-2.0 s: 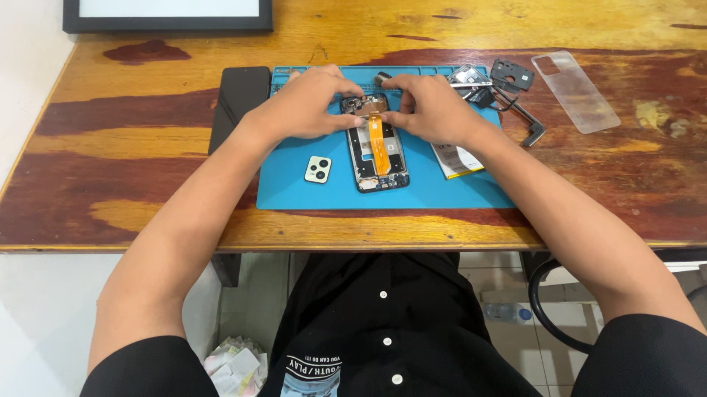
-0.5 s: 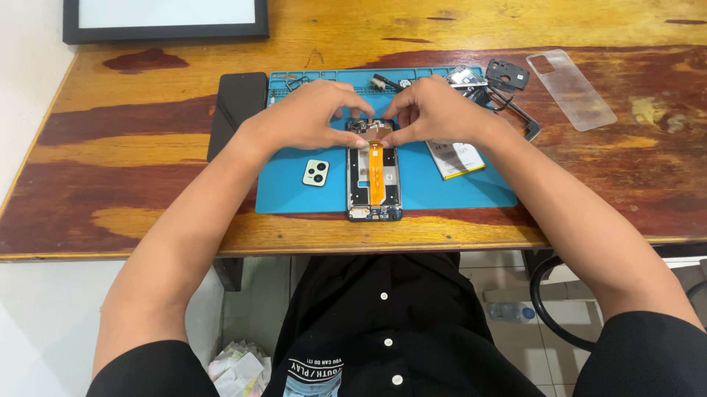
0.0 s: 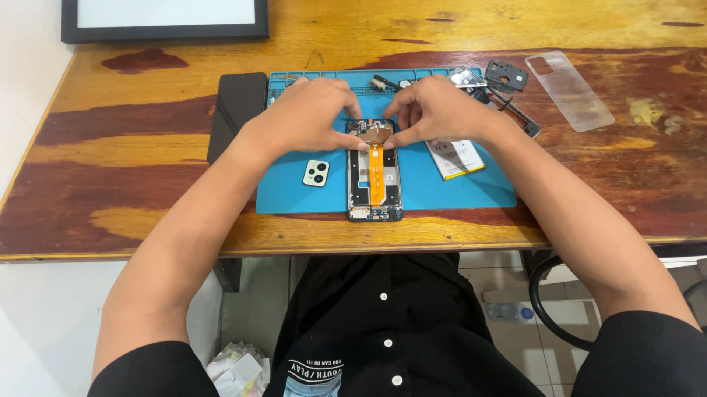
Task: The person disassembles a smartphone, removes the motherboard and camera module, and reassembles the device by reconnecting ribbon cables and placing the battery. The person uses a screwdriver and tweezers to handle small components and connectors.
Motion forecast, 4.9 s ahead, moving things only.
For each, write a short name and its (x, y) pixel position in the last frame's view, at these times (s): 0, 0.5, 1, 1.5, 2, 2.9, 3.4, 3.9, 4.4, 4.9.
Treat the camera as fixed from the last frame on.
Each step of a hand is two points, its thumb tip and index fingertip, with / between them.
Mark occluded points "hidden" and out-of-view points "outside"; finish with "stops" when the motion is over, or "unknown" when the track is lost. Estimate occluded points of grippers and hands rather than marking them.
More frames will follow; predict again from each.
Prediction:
left hand: (360, 152)/(350, 121) (359, 149)/(354, 125) (358, 150)/(353, 124) (359, 151)/(354, 123) (360, 148)/(355, 122) (367, 151)/(373, 138) (370, 145)/(390, 132) (371, 147)/(397, 130) (375, 144)/(392, 137) (376, 143)/(391, 139)
right hand: (391, 149)/(389, 119) (392, 148)/(385, 120) (392, 147)/(387, 122) (389, 150)/(389, 122) (392, 147)/(387, 121) (394, 122)/(391, 122) (423, 103)/(421, 97) (437, 100)/(434, 90) (425, 145)/(418, 144) (426, 132)/(422, 121)

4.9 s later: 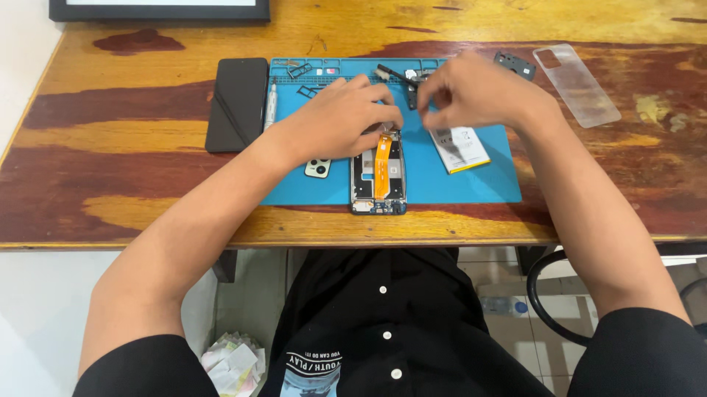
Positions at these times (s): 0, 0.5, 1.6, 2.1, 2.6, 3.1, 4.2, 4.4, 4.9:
left hand: (380, 137)/(395, 132) (381, 136)/(397, 133) (377, 162)/(393, 158) (375, 163)/(397, 157) (380, 167)/(397, 161) (379, 166)/(397, 166) (379, 142)/(395, 140) (378, 140)/(392, 135) (379, 144)/(386, 132)
right hand: (431, 126)/(426, 115) (416, 172)/(427, 176) (407, 185)/(445, 179) (406, 187)/(441, 178) (406, 189)/(441, 175) (417, 177)/(446, 169) (405, 180)/(440, 167) stops

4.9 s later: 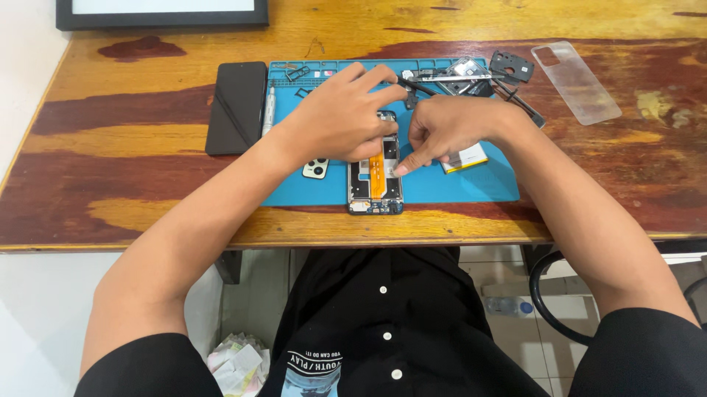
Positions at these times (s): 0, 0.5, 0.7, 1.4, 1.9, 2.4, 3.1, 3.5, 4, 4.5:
left hand: (376, 142)/(383, 130) (375, 139)/(386, 128) (383, 159)/(394, 122) (380, 161)/(394, 150) (381, 161)/(393, 152) (386, 166)/(385, 152) (382, 164)/(381, 152) (386, 163)/(389, 146) (384, 161)/(389, 143) (381, 160)/(393, 140)
right hand: (401, 178)/(437, 164) (401, 178)/(437, 164) (401, 178)/(438, 165) (405, 187)/(442, 165) (438, 99)/(437, 96) (430, 107)/(435, 103) (429, 111)/(434, 107) (429, 111)/(435, 107) (425, 128)/(417, 125) (419, 162)/(410, 146)

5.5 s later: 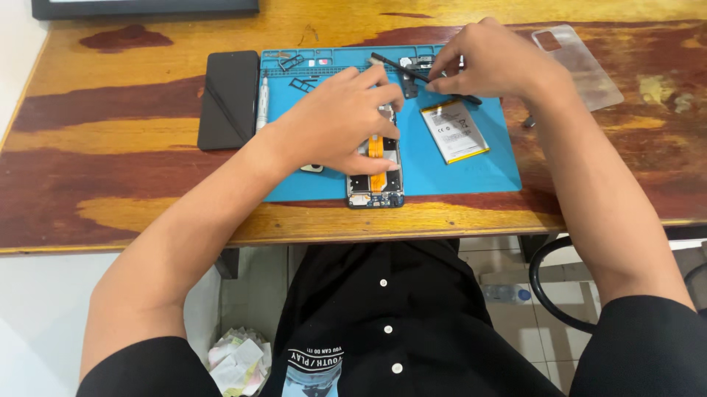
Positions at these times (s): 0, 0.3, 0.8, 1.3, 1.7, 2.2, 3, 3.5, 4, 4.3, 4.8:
opened smartphone chassis with orange ribbon cable: (374, 156) (375, 154) (375, 161) (374, 167) (374, 170) (376, 185) (370, 161) stops
black-handled cleaning brush: (423, 77) (423, 76) (422, 44) (420, 52) (418, 54) (416, 55) (415, 58) (415, 57) (414, 59) (406, 73) (399, 81)
left hand: (390, 169)/(389, 139) (391, 198)/(387, 138) (392, 212)/(393, 153) (396, 219)/(399, 164) (400, 221)/(397, 168) (400, 237)/(394, 181) (408, 245)/(399, 194) (408, 244)/(396, 194) (411, 220)/(397, 184) (347, 69)/(329, 76) (285, 96)/(289, 67)
right hand: (434, 86)/(435, 74) (430, 89)/(438, 76) (420, 59)/(430, 50) (417, 66)/(429, 59) (418, 69)/(429, 61) (417, 70)/(427, 64) (417, 71)/(427, 66) (418, 71)/(427, 66) (416, 73)/(426, 66) (412, 87)/(418, 76) (407, 92)/(407, 86)

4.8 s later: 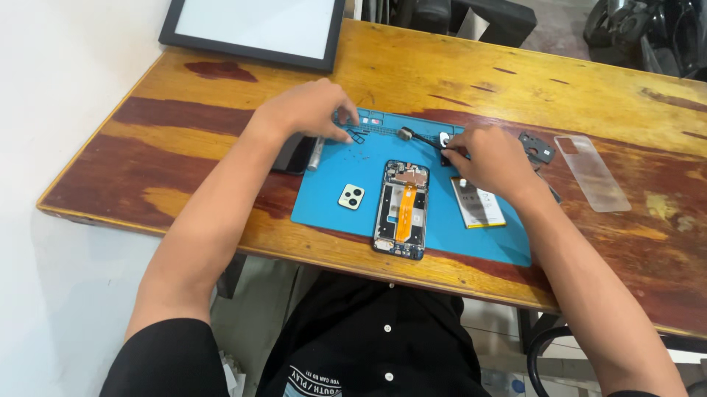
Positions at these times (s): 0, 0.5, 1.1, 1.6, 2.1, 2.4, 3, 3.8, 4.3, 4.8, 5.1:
black-handled cleaning brush: (444, 148) (461, 154) (455, 150) (448, 145) stops
left hand: (345, 144)/(353, 122) (365, 151)/(368, 135) (420, 226)/(422, 165) (416, 222)/(421, 145) (412, 228)/(412, 185) (416, 228)/(410, 193) (417, 231)/(415, 193) (416, 238)/(377, 190) (419, 233)/(373, 193) (420, 238)/(375, 191) (417, 230)/(401, 178)
right hand: (449, 158)/(450, 153) (458, 160)/(449, 144) (446, 166)/(436, 160) (442, 199)/(421, 187) (437, 205)/(427, 191) (440, 207)/(430, 194) (448, 203)/(440, 194) (444, 200)/(424, 188) stops

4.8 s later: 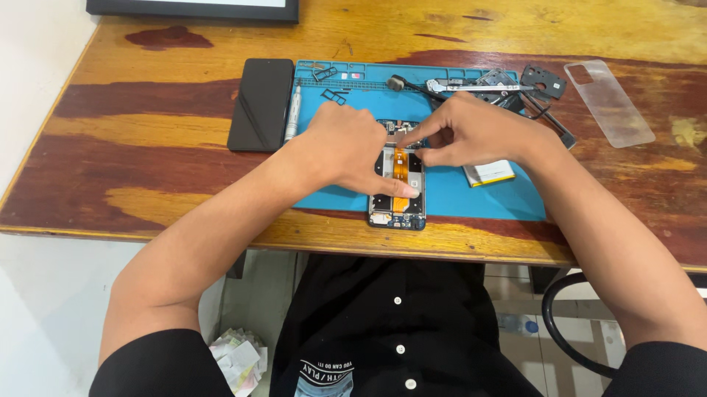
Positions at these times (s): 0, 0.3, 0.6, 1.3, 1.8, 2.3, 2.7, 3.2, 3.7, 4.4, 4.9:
left hand: (407, 206)/(353, 156) (403, 198)/(382, 139) (399, 200)/(358, 145) (370, 179)/(365, 137) (383, 192)/(366, 140) (361, 169)/(351, 116) (376, 179)/(368, 132) (388, 186)/(383, 133) (392, 182)/(384, 135) (386, 180)/(398, 160) (378, 178)/(393, 159)
right hand: (426, 157)/(402, 144) (427, 157)/(404, 143) (428, 157)/(407, 143) (426, 157)/(403, 146) (418, 151)/(402, 135) (415, 152)/(397, 131) (416, 153)/(398, 132) (418, 148)/(404, 128) (445, 160)/(421, 139) (444, 140)/(422, 130) (429, 159)/(403, 146)

